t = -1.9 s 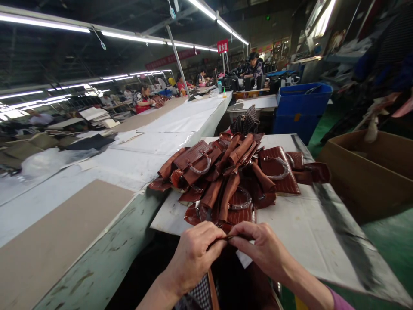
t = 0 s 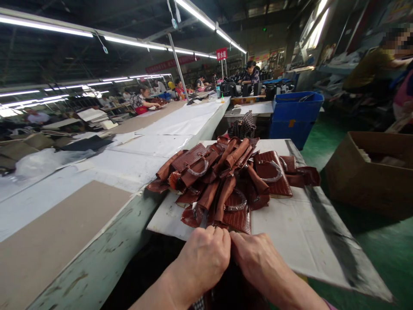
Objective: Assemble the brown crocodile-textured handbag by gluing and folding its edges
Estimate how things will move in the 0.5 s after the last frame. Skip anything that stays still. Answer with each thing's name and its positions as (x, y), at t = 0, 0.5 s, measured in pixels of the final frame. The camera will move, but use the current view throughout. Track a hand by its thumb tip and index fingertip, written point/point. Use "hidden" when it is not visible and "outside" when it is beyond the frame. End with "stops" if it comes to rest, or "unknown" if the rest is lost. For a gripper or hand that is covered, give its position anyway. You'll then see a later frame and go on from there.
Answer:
brown crocodile-textured handbag: (231, 284) (240, 303)
left hand: (219, 245)/(224, 247) (231, 246)/(233, 247)
right hand: (238, 245)/(235, 253) (243, 246)/(233, 239)

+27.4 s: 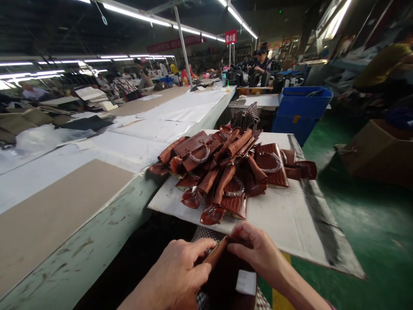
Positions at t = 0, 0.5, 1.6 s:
brown crocodile-textured handbag: (229, 277) (238, 275) (219, 309)
left hand: (205, 267)/(222, 266) (214, 264)/(231, 253) (204, 277)/(215, 272)
right hand: (230, 248)/(232, 243) (248, 242)/(243, 247) (231, 293)/(230, 300)

